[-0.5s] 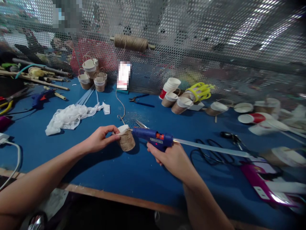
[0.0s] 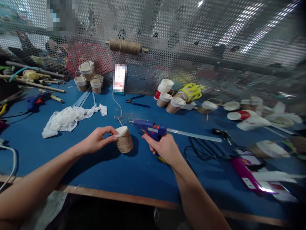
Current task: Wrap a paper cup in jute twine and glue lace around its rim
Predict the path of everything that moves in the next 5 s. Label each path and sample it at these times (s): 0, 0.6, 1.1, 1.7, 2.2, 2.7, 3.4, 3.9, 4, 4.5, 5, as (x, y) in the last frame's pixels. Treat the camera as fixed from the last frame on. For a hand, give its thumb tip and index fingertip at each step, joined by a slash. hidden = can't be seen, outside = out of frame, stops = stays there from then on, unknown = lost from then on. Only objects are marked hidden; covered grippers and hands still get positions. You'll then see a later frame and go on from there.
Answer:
twine-wrapped paper cup: (124, 140) (124, 143) (122, 150) (119, 152) (119, 153) (118, 156) (118, 161) (121, 159) (122, 158) (119, 157) (119, 156)
blue hot glue gun: (152, 130) (153, 119) (153, 122) stops
jute twine strand: (120, 114) (120, 114) (123, 121) (124, 126) (125, 126) (124, 126) (121, 126) (128, 126) stops
left hand: (117, 137)/(115, 140) (116, 139)/(115, 141) (114, 142)/(111, 142) (115, 143)/(114, 145) (113, 143)/(112, 145) (112, 145)/(110, 146) (110, 146)/(111, 147) (115, 153)/(120, 144) (119, 154)/(120, 147) (123, 149)/(120, 148) (123, 148)/(120, 148)
right hand: (144, 136)/(146, 141) (150, 119)/(152, 117) (132, 143)/(124, 131) (137, 137)/(138, 141) (135, 138)/(137, 141) (132, 139)/(135, 144) (131, 146)/(130, 147) (130, 147)/(130, 149) (129, 146)/(129, 149) (125, 146)/(125, 148) (125, 146)/(127, 149)

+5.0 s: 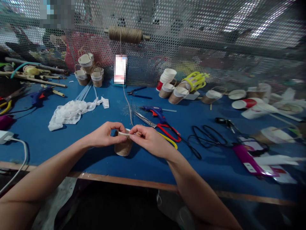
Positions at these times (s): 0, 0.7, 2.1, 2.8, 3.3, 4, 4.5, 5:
twine-wrapped paper cup: (123, 145) (124, 130) (123, 127) (121, 126) stops
blue hot glue gun: (157, 112) (157, 112) (156, 111) (151, 121) (148, 129) (148, 129) stops
jute twine strand: (131, 116) (132, 113) (130, 107) stops
left hand: (127, 138)/(125, 138) (121, 124)/(118, 125) (120, 128)/(118, 130) (119, 123)/(115, 126) stops
right hand: (129, 136)/(131, 138) (135, 128)/(136, 129) (156, 112)/(157, 111) (143, 130)/(140, 132) (142, 137)/(136, 134) (147, 137)/(136, 135) stops

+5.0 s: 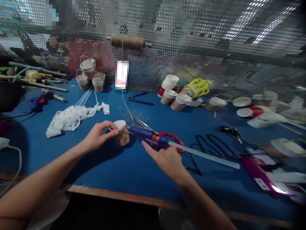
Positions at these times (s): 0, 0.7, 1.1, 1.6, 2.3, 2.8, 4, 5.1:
twine-wrapped paper cup: (121, 133) (121, 133) (122, 134) (121, 134) (121, 134) (121, 134) (120, 134) (119, 139)
blue hot glue gun: (151, 138) (149, 141) (151, 138) (151, 135) (148, 139) (152, 133) (165, 117) (163, 122)
right hand: (147, 144)/(137, 142) (153, 147)/(135, 144) (146, 144)/(139, 141) (148, 143)/(140, 142) (148, 148)/(137, 146) (147, 140)/(140, 142) (158, 120)/(162, 127) (132, 134)/(134, 138)

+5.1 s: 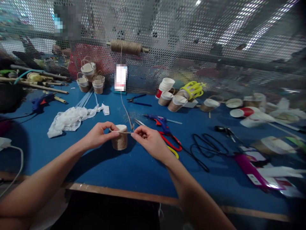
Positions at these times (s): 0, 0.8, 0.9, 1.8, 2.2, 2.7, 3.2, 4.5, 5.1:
twine-wrapped paper cup: (120, 138) (122, 144) (123, 145) (122, 153) (122, 146) (122, 138) (123, 138) (126, 143) (125, 147)
jute twine strand: (129, 118) (127, 119) (127, 120) (126, 122) (129, 120) (131, 120) (132, 120) (136, 120) (132, 122)
left hand: (120, 133)/(116, 135) (121, 137)/(118, 139) (121, 138)/(118, 140) (118, 140)/(115, 143) (119, 135)/(123, 128) (130, 145)/(125, 127) (131, 142)/(126, 129) (126, 137)/(126, 126) (125, 141)/(124, 145)
right hand: (132, 133)/(134, 137) (134, 134)/(137, 139) (133, 135)/(137, 139) (134, 141)/(132, 141) (135, 139)/(134, 140) (134, 135)/(133, 137) (135, 134)/(132, 133) (133, 138)/(130, 140) (129, 143)/(126, 146)

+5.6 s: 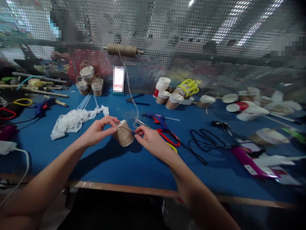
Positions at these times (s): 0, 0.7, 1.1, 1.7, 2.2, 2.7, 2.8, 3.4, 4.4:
blue hot glue gun: (158, 119) (158, 119) (158, 119) (167, 110) (168, 117) (150, 133) stops
jute twine strand: (137, 113) (132, 117) stops
right hand: (137, 135)/(134, 133) (140, 129)/(135, 127) (157, 119)/(158, 116) (162, 114)/(163, 114) (157, 124)/(155, 122) (143, 142)/(142, 144) (143, 142)/(141, 143) (146, 145)/(138, 145) (152, 145)/(137, 146)

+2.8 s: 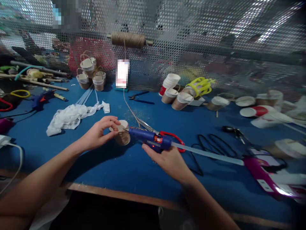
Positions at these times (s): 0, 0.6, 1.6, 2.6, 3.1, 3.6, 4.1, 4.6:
right hand: (145, 146)/(142, 146) (148, 149)/(138, 147) (154, 149)/(137, 149) (148, 147)/(139, 145) (154, 147)/(139, 146) (153, 149)/(138, 146) (151, 145)/(140, 142) (151, 148)/(135, 148)

